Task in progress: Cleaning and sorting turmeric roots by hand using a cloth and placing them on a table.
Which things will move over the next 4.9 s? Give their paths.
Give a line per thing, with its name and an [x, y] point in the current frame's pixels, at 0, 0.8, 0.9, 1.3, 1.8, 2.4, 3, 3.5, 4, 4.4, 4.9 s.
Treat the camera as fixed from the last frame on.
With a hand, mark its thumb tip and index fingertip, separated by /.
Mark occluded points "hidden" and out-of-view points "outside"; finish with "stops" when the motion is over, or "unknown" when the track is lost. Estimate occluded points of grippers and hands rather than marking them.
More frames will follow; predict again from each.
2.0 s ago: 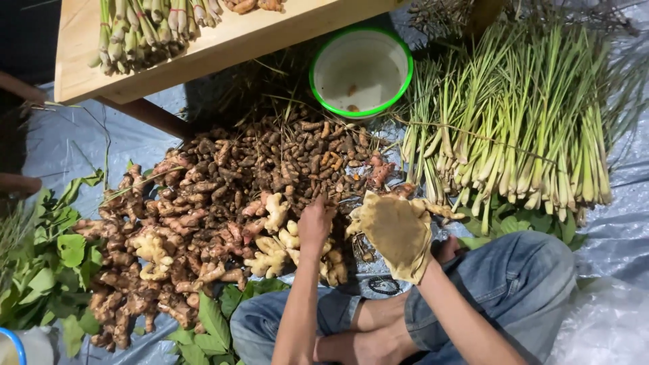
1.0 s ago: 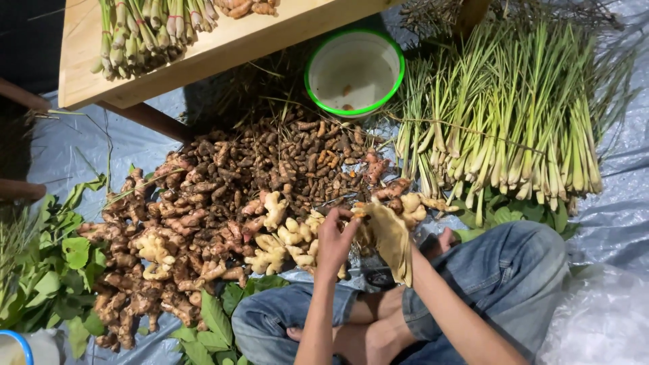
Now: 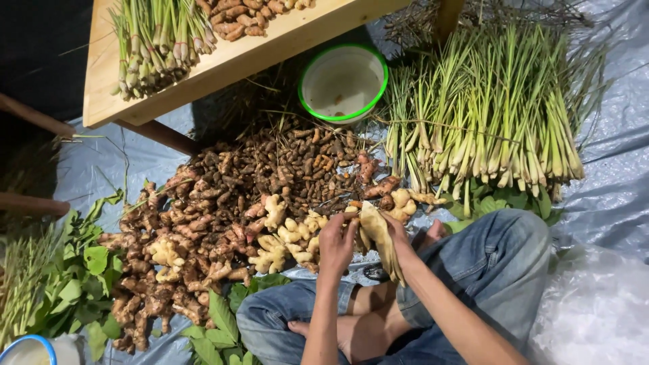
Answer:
stained yellowish cloth: [376, 235] [375, 236] [375, 237] [375, 234] [376, 232] [376, 231] [379, 231] [383, 224] [377, 225] [373, 224] [380, 225]
right hand: [367, 218]/[363, 216] [374, 222]/[372, 213] [377, 220]/[372, 217] [371, 219]/[368, 215] [375, 217]/[372, 212] [380, 214]/[375, 215] [378, 211]/[373, 216] [379, 215]/[376, 212] [372, 215]/[372, 209] [368, 216]/[369, 210] [378, 214]/[377, 208]

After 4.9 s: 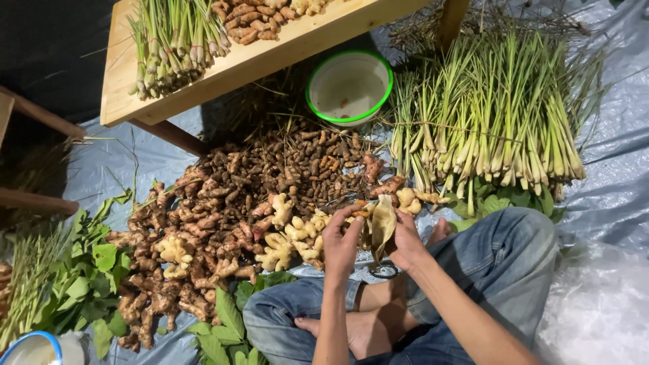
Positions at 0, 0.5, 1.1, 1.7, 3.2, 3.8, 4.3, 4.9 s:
stained yellowish cloth: [382, 223] [378, 220] [378, 222] [377, 220] [375, 219] [366, 228] [361, 234] [340, 139]
small orange turmeric root: [360, 213] [359, 214] [361, 215] [358, 214] [341, 215] [349, 222] [335, 173] [318, 112]
handful of brown turmeric roots: hidden hidden hidden hidden [338, 230] [348, 239] [348, 236] [319, 157]
left hand: [362, 219]/[363, 207] [363, 219]/[365, 210] [364, 219]/[365, 210] [359, 217]/[360, 209] [320, 217]/[327, 220] [333, 218]/[341, 201] [326, 199]/[348, 198] [303, 126]/[314, 123]
right hand: [380, 212]/[379, 206] [371, 216]/[374, 209] [372, 216]/[373, 211] [371, 215]/[374, 208] [386, 207]/[377, 204] [347, 224]/[351, 211] [343, 223]/[338, 213] [323, 119]/[323, 113]

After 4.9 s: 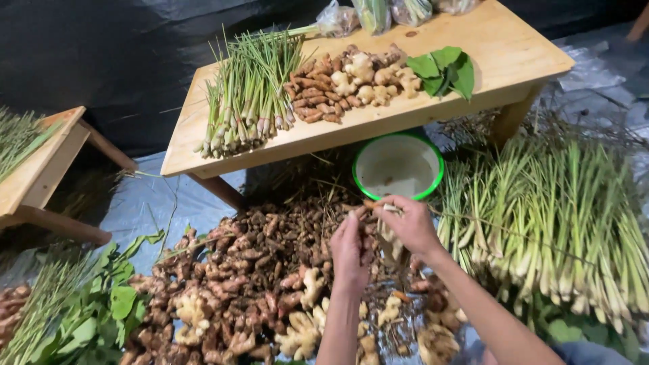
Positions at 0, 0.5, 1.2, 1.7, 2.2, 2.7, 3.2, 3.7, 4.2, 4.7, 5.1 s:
stained yellowish cloth: [391, 235] [371, 153] [389, 221] [419, 290] [430, 308] [424, 298] [425, 310] [431, 330] [427, 334] [430, 329] [431, 330]
small orange turmeric root: [373, 206] [348, 115] [341, 105] stops
handful of brown turmeric roots: [365, 248] [355, 262] [368, 289] [387, 290] [417, 301] [423, 348] outside [392, 333] [405, 330] [406, 317] [406, 318]
left hand: [353, 214]/[363, 211] [354, 250]/[351, 238] [366, 274]/[366, 254] [394, 289]/[395, 277] [430, 302]/[427, 275] [441, 345]/[440, 334] [439, 354]/[442, 349] [383, 311]/[384, 291] [395, 311]/[398, 293] [398, 310]/[404, 309] [399, 315]/[404, 307]
right hand: [376, 212]/[376, 205] [353, 118]/[356, 116] [387, 203]/[376, 194] [434, 280]/[418, 252] [432, 309]/[419, 301] [427, 307]/[415, 301] [429, 304]/[416, 302] [441, 314]/[424, 317] [430, 319]/[421, 316] [424, 322]/[422, 319] [429, 326]/[424, 316]

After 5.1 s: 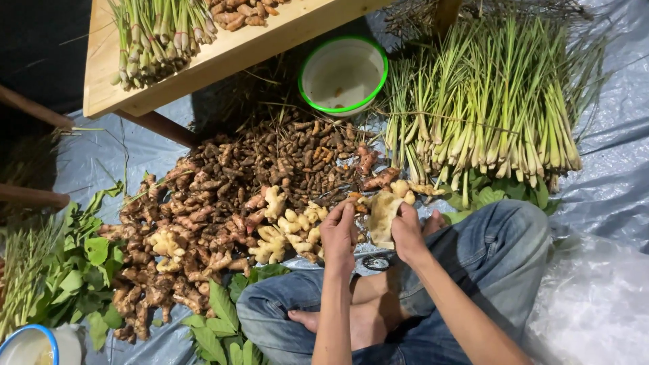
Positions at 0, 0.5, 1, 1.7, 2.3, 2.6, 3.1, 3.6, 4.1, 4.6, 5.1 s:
left hand: [348, 204]/[353, 198] [347, 203]/[351, 195] [344, 202]/[348, 192] [353, 206]/[353, 194] [354, 206]/[357, 192] [357, 205]/[359, 191] [352, 205]/[353, 193] [346, 206]/[351, 194] [348, 207]/[356, 200] [354, 210]/[361, 196] [362, 209]/[362, 194]
right hand: [381, 212]/[377, 206] [365, 209]/[369, 204] [362, 212]/[367, 202] [368, 204]/[372, 199] [370, 200]/[372, 198] [362, 208]/[366, 203] [362, 205]/[367, 200] [361, 210]/[365, 200] [371, 202]/[371, 198] [374, 202]/[372, 204] [375, 200]/[371, 209]

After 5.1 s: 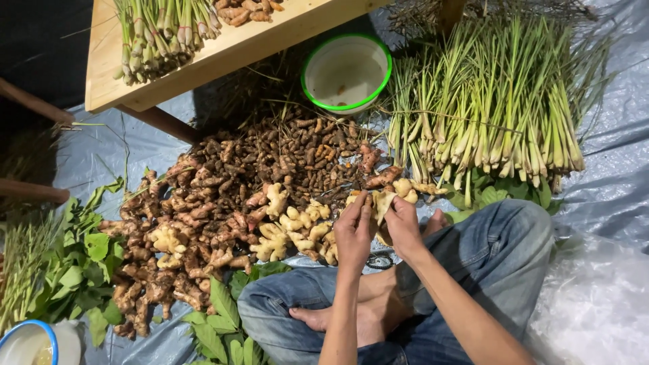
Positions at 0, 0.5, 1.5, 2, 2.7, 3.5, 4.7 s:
left hand: [366, 207]/[367, 191] [358, 208]/[365, 193] [353, 208]/[364, 198] [352, 208]/[361, 197] [350, 202]/[361, 197] [360, 210]/[364, 206] [355, 203]/[360, 199]
right hand: [379, 198]/[375, 207] [370, 203]/[371, 203] [368, 207]/[370, 205] [365, 209]/[368, 204] [367, 204]/[370, 198] [370, 206]/[370, 205] [382, 198]/[377, 199]

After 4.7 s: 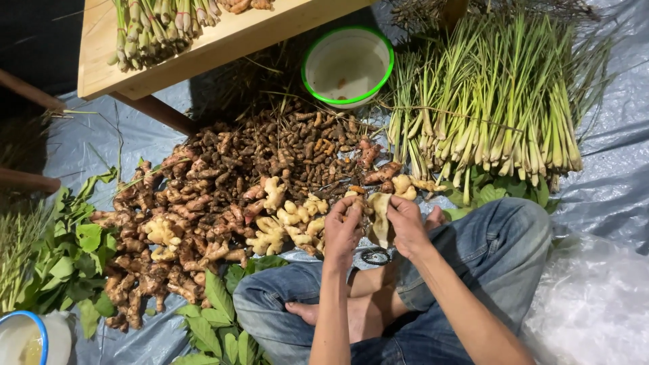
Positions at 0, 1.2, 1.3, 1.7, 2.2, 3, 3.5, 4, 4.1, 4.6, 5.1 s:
stained yellowish cloth: [379, 216] [375, 215] [380, 211] [372, 208] [375, 212] [370, 210] [379, 203] [383, 193] [370, 186] [333, 141] [314, 63]
handful of brown turmeric roots: [356, 209] [358, 207] [357, 206] [353, 198] [359, 209] [357, 207] [356, 211] [342, 207] [342, 203] [309, 147] [273, 90]
left hand: [354, 203]/[359, 199] [365, 205]/[369, 202] [360, 205]/[366, 198] [350, 204]/[355, 196] [362, 208]/[367, 202] [356, 208]/[363, 201] [340, 202]/[349, 199] [334, 195]/[340, 200] [335, 192]/[341, 193] [313, 137]/[316, 135] [281, 78]/[283, 78]
right hand: [381, 199]/[375, 199] [376, 206]/[372, 206] [381, 197]/[379, 196] [366, 207]/[366, 200] [376, 202]/[375, 206] [370, 204]/[371, 202] [376, 192]/[373, 192] [372, 194]/[370, 193] [363, 198]/[361, 189] [335, 141]/[331, 146] [305, 74]/[317, 61]

